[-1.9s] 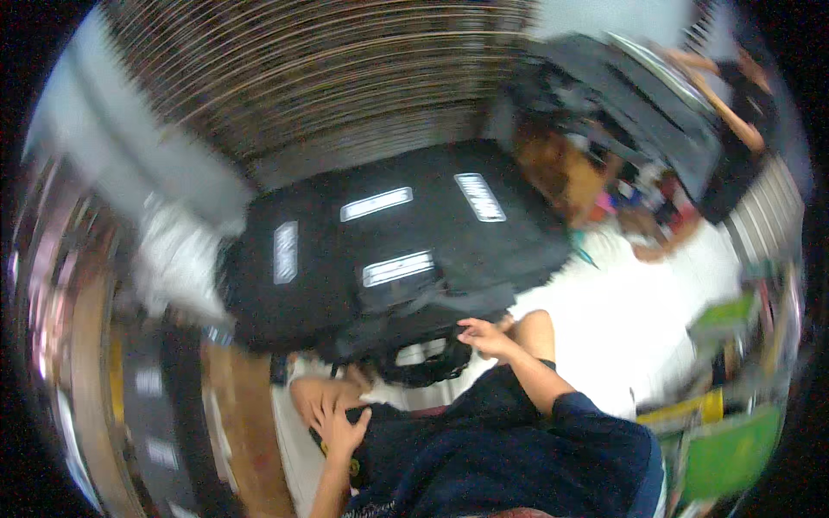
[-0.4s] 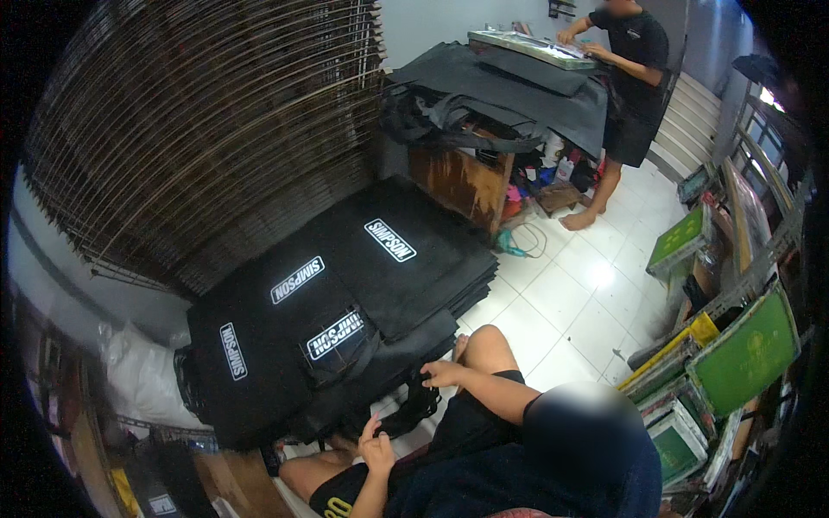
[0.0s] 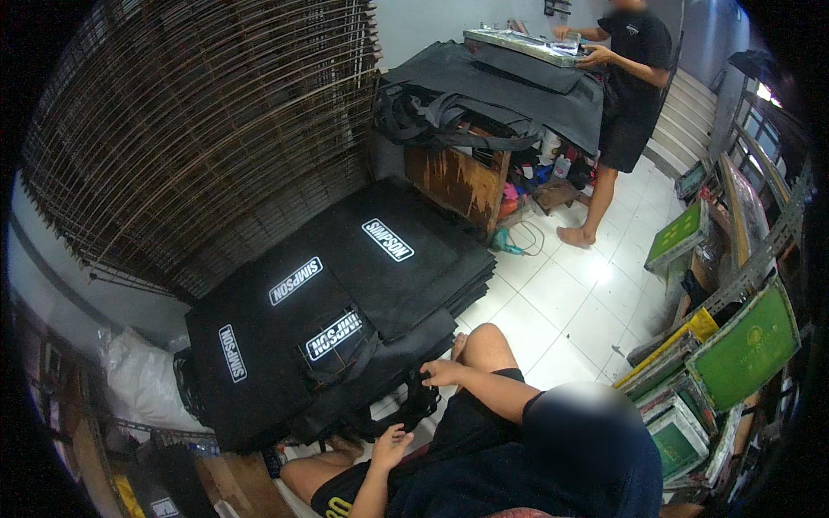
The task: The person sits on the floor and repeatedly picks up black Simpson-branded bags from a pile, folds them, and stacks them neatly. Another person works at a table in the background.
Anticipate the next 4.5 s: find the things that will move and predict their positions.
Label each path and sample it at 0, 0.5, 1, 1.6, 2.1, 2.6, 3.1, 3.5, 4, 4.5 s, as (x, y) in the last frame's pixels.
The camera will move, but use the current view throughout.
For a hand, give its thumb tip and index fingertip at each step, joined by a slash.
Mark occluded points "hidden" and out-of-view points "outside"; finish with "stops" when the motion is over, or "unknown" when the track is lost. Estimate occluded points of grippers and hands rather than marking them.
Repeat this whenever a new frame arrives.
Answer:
black Simpson tote bag: (523, 67) (523, 67) (523, 67) (523, 67) (465, 98) (464, 145) (308, 354) (345, 409) (332, 354) (346, 352)
left hand: (411, 435)/(401, 426) (412, 434)/(395, 419) (410, 435)/(392, 420) (393, 431)/(376, 422) (440, 328)/(431, 325) (428, 147)/(418, 142) (183, 377)/(172, 332) (241, 450)/(227, 409) (276, 417)/(257, 395) (278, 424)/(261, 404)
right hand: (423, 384)/(421, 370) (422, 381)/(422, 367) (482, 223)/(473, 213) (589, 99)/(554, 114) (530, 113)/(525, 114) (541, 208)/(517, 192) (528, 271)/(497, 268) (452, 306)/(428, 279) (435, 292)/(423, 267) (432, 300)/(422, 275)

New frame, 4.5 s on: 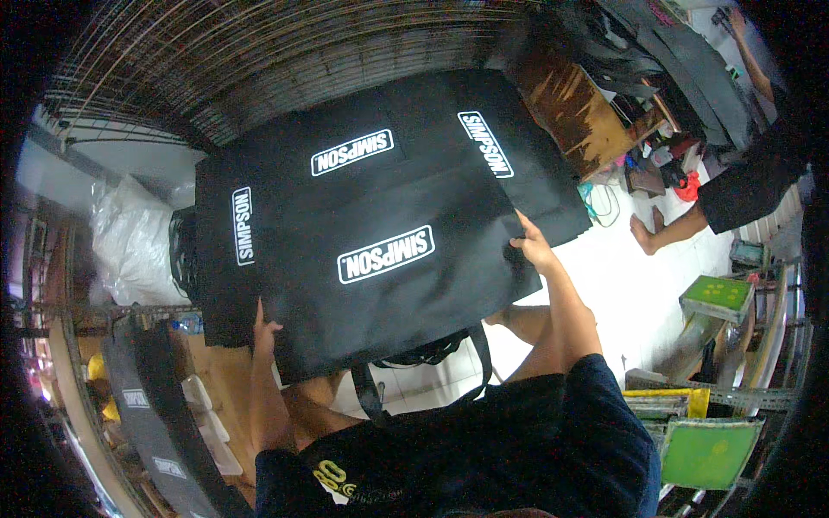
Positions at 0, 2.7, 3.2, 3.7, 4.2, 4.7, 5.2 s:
black Simpson tote bag: (391, 269) hidden (225, 484) (322, 363) (289, 431) hidden hidden
wire drying rack shelf: hidden hidden hidden hidden hidden (276, 49) (306, 34)
right hand: (513, 243)/(512, 207) (322, 350)/(330, 367) (310, 361)/(298, 340) (494, 290)/(492, 251) (437, 309)/(421, 275) (405, 168)/(391, 129) outside

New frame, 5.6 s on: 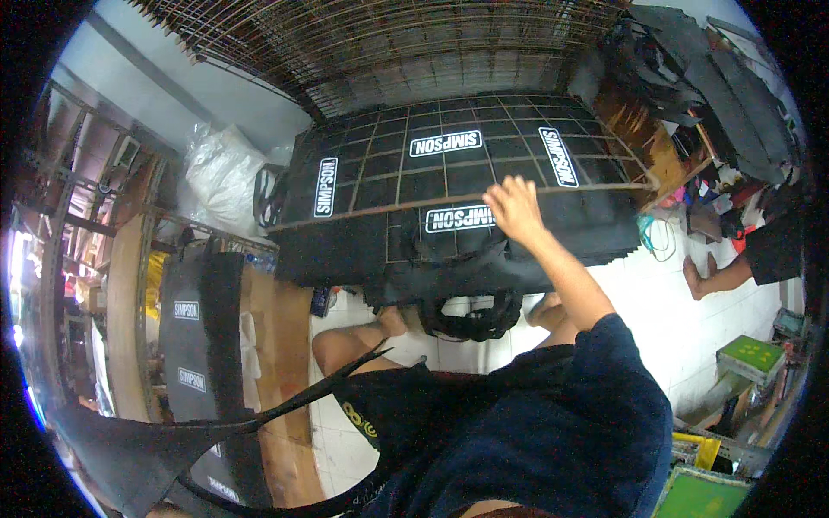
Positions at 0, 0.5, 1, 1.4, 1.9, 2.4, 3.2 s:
black Simpson tote bag: hidden hidden hidden (252, 410) (347, 411) (427, 370) (435, 296)
wire drying rack shelf: (453, 153) (445, 179) (445, 179) (445, 179) (445, 179) (445, 179) hidden
right hand: (489, 198)/(494, 193) (479, 263)/(486, 250) (449, 318)/(413, 344) (461, 370)/(439, 319) (558, 351)/(533, 291) (662, 327)/(651, 260) (603, 327)/(616, 289)

